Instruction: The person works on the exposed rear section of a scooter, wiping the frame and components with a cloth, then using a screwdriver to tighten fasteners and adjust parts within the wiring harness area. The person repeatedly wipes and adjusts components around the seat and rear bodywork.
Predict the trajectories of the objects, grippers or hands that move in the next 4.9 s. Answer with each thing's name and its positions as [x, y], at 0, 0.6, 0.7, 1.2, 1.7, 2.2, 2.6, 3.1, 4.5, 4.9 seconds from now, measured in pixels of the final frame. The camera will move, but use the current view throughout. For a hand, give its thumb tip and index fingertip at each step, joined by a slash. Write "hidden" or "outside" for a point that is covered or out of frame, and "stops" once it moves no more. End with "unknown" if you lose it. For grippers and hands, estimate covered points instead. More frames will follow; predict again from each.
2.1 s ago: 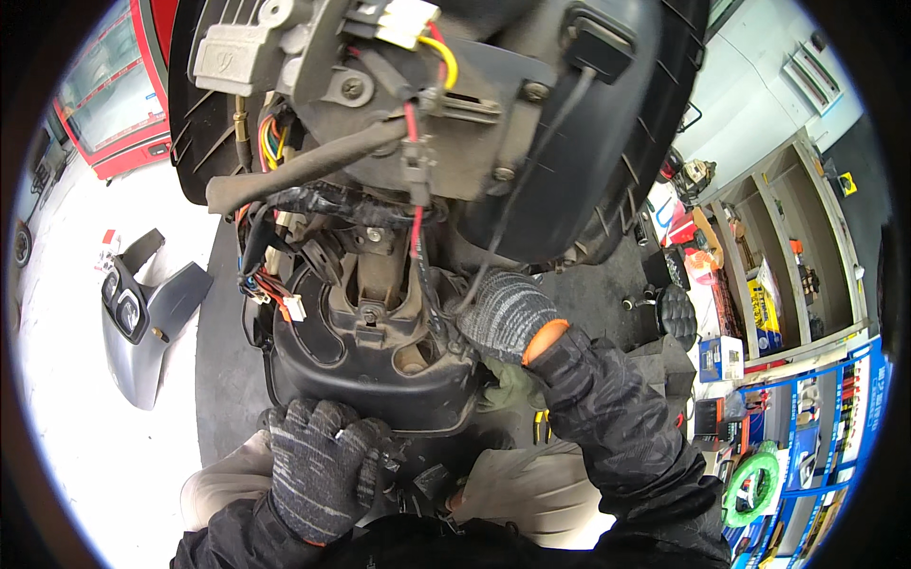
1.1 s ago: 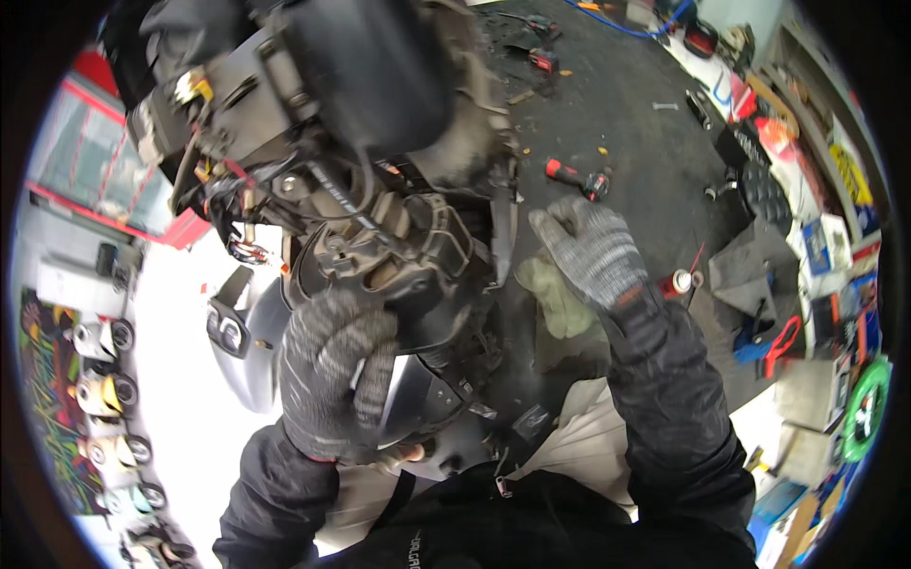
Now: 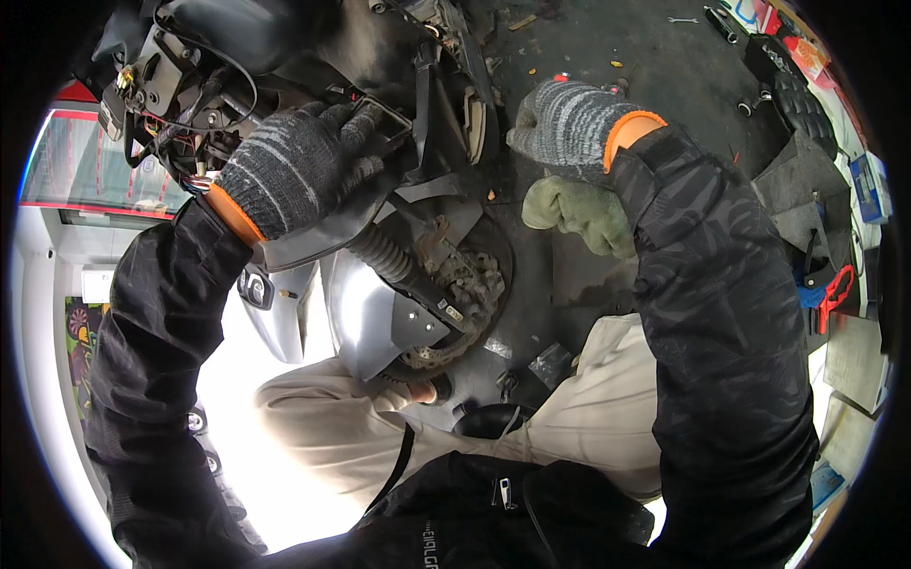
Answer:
olive green cloth: [578, 213] [480, 202] [484, 193] [496, 195] [477, 211] [464, 209] [456, 204] [460, 192] [506, 278] [524, 261]
left hand: [368, 177]/[379, 120] [383, 168]/[378, 119] [372, 173]/[363, 126] [279, 218]/[258, 196] [278, 242]/[262, 202] [270, 242]/[263, 205] [281, 246]/[269, 206] [276, 244]/[264, 208] [395, 130]/[376, 112] [388, 122]/[381, 118]
right hand: [514, 147]/[532, 135] [415, 132]/[414, 86] [424, 133]/[417, 87] [435, 119]/[392, 69] [435, 134]/[392, 87] [432, 139]/[386, 93] [420, 158]/[374, 110] [420, 140]/[382, 88] [423, 199]/[426, 155] [425, 204]/[436, 181]

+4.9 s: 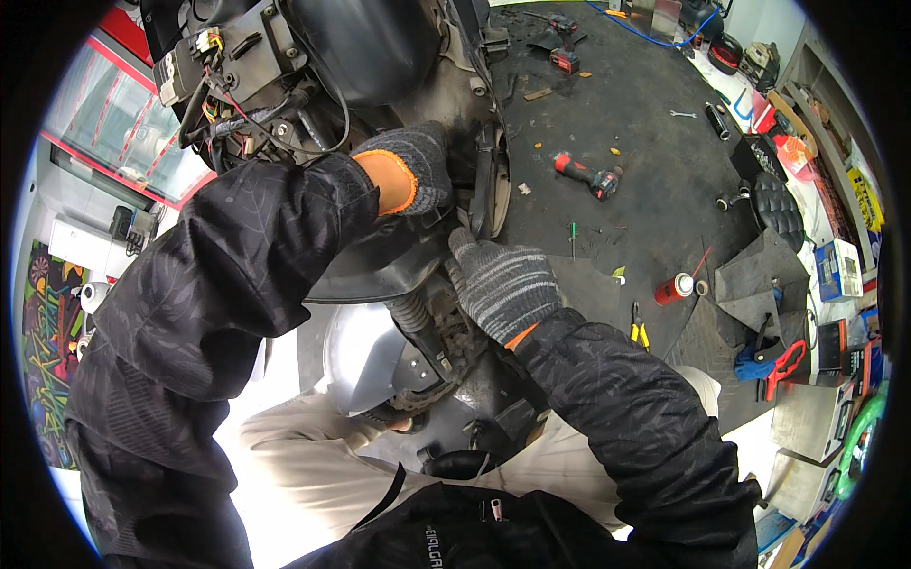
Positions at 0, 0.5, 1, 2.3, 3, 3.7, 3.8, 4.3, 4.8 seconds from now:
olive green cloth: [526, 337] [546, 325] [564, 313] [527, 294] [526, 295] [551, 303] [554, 304] [571, 309] [571, 309]
left hand: [431, 182]/[422, 174] [437, 183]/[431, 170] [436, 208]/[434, 192] [424, 195]/[425, 186] [438, 155]/[433, 151] [411, 208]/[413, 182] [362, 246]/[366, 218] [372, 306]/[349, 246] [372, 314]/[344, 252]
right hand: [452, 266]/[463, 247] [457, 265]/[462, 253] [458, 273]/[460, 256] [449, 263]/[446, 252] [443, 269]/[446, 265] [453, 276]/[460, 251] [455, 268]/[467, 247] [585, 205]/[619, 198] [652, 345]/[663, 341]

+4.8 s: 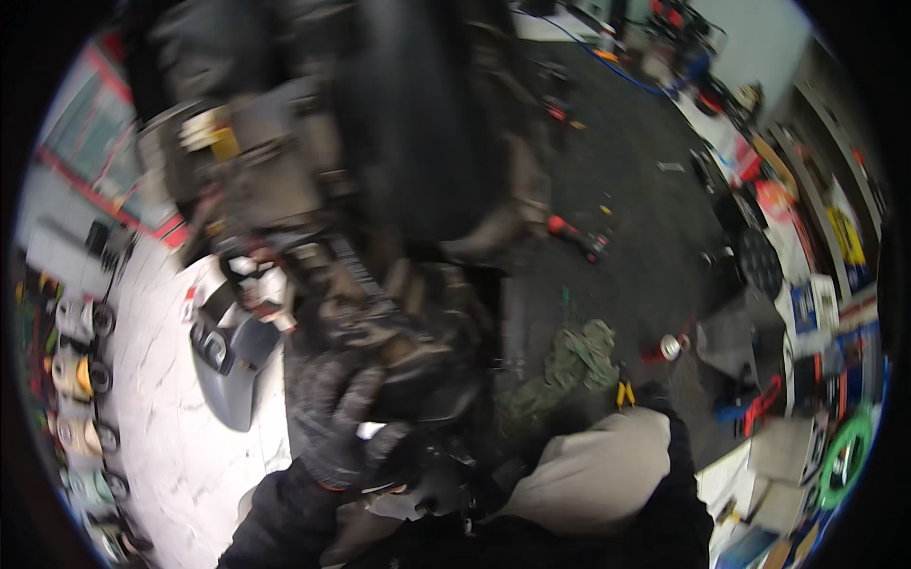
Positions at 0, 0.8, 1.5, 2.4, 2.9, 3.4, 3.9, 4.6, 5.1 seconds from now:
green-handled screwdriver: [565, 300] [565, 300] [551, 298] [586, 264] [409, 219] [416, 226] [408, 220] [398, 214] [413, 194]
left hand: [405, 426]/[373, 369] [388, 404]/[352, 347] [392, 406]/[353, 352] [414, 366]/[413, 334] [398, 267]/[398, 221] [402, 262]/[403, 217] [416, 238]/[445, 217] [405, 213]/[397, 202] [427, 201]/[412, 195]
right hand: [636, 399]/[646, 393] [595, 427]/[599, 417] [547, 306]/[549, 302] [595, 293]/[572, 267] [430, 275]/[424, 237] [442, 281]/[442, 246] [447, 281]/[440, 246] [431, 275]/[422, 240] [434, 262]/[426, 234]

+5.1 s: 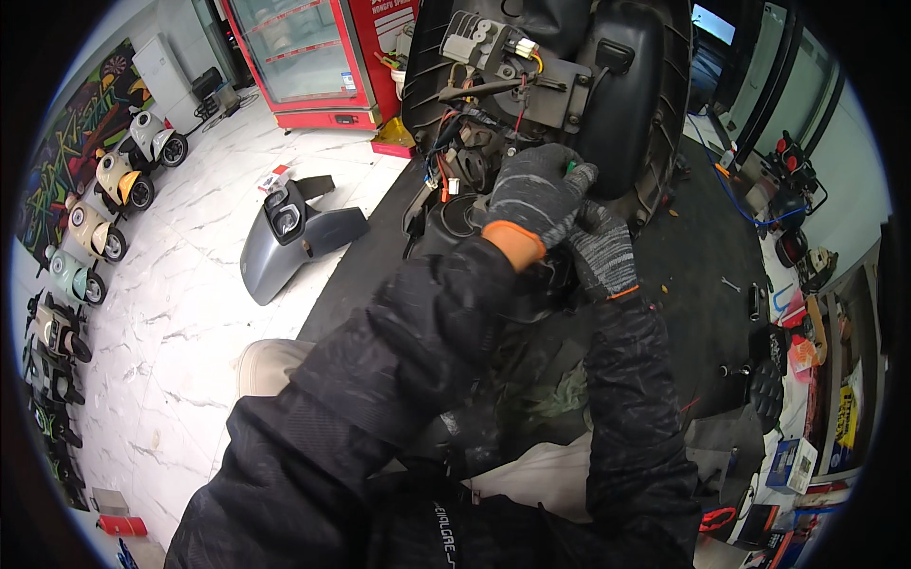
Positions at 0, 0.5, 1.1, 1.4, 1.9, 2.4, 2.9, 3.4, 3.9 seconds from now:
left hand: [590, 172]/[576, 167] [593, 175]/[594, 180] [596, 201]/[578, 191] [588, 206]/[575, 191] [586, 189]/[565, 180] [589, 195]/[565, 180] [581, 186]/[565, 178] [580, 200]/[569, 183] [599, 182]/[560, 172]
right hand: [558, 222]/[558, 204] [560, 224]/[560, 208] [576, 212]/[587, 192] [565, 202]/[566, 190] [563, 210]/[567, 183] [568, 194]/[565, 183] [565, 200]/[569, 185] [569, 207]/[568, 185] [560, 207]/[554, 193]

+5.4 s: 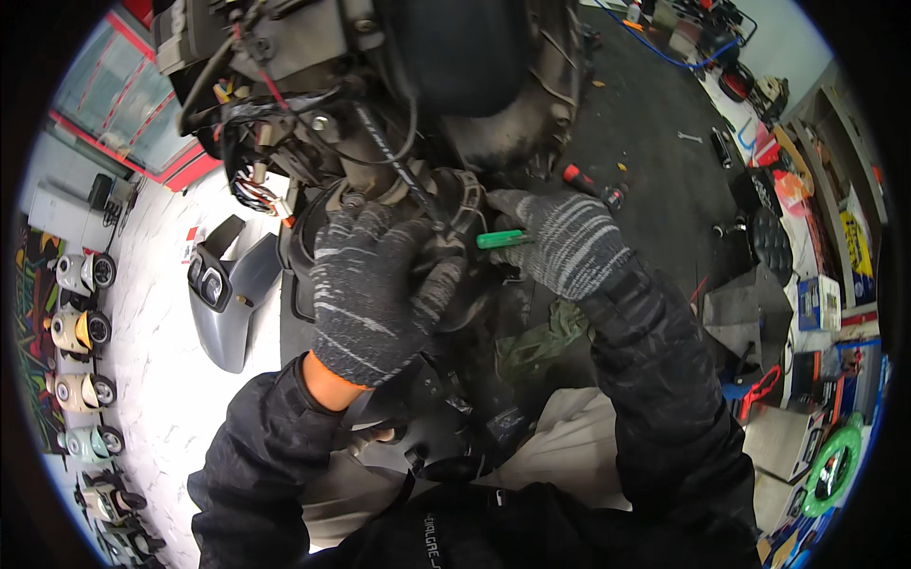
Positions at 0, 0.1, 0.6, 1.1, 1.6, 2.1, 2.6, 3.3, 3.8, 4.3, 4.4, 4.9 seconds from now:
green-handled screwdriver: [501, 239] [500, 241] [475, 195] [468, 207] [470, 204] [459, 202] [563, 113] [545, 187] [542, 215] [559, 175] [558, 179] [553, 148]
left hand: [450, 274]/[425, 228] [458, 275]/[421, 225] [462, 261]/[414, 222] [464, 262]/[414, 221] [461, 256]/[418, 224] [461, 266]/[424, 208] [482, 259]/[486, 202] [481, 209]/[448, 174] [478, 195]/[458, 175] [414, 237]/[420, 213] [417, 236]/[417, 212] [439, 241]/[432, 219]
right hand: [503, 255]/[495, 196] [503, 252]/[492, 195] [498, 239]/[493, 192] [494, 227]/[493, 197] [495, 230]/[489, 190] [488, 231]/[487, 199] [538, 136]/[554, 132] [521, 189]/[537, 193] [513, 209]/[537, 210] [529, 165]/[540, 165] [526, 170]/[537, 168] [566, 138]/[549, 132]

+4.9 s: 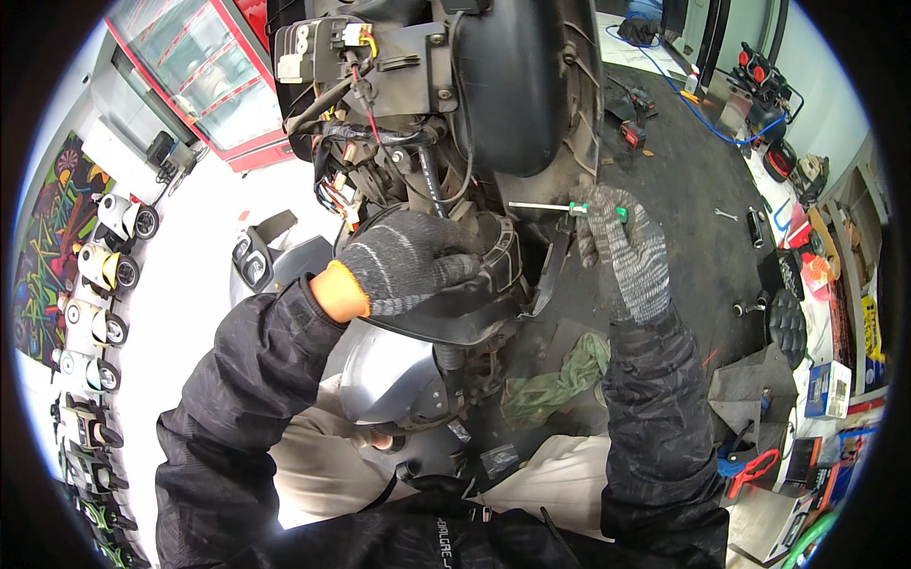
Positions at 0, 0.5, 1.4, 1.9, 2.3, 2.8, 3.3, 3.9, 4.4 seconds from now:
green-handled screwdriver: [578, 209] [537, 209] [511, 210] [507, 170] hidden hidden hidden hidden hidden
left hand: [472, 269]/[470, 252] [479, 273]/[475, 253] [479, 269]/[485, 249] [458, 233]/[463, 216] [488, 178]/[495, 151] [488, 175]/[486, 161] [494, 153]/[467, 158] [493, 177]/[484, 163] [517, 172]/[481, 161]
right hand: [589, 202]/[578, 195] [541, 176]/[543, 176] [501, 175]/[519, 182] [480, 174]/[493, 175] [487, 191]/[499, 172] [488, 198]/[481, 174] [482, 196]/[493, 173] [495, 192]/[486, 168] [491, 191]/[491, 170]

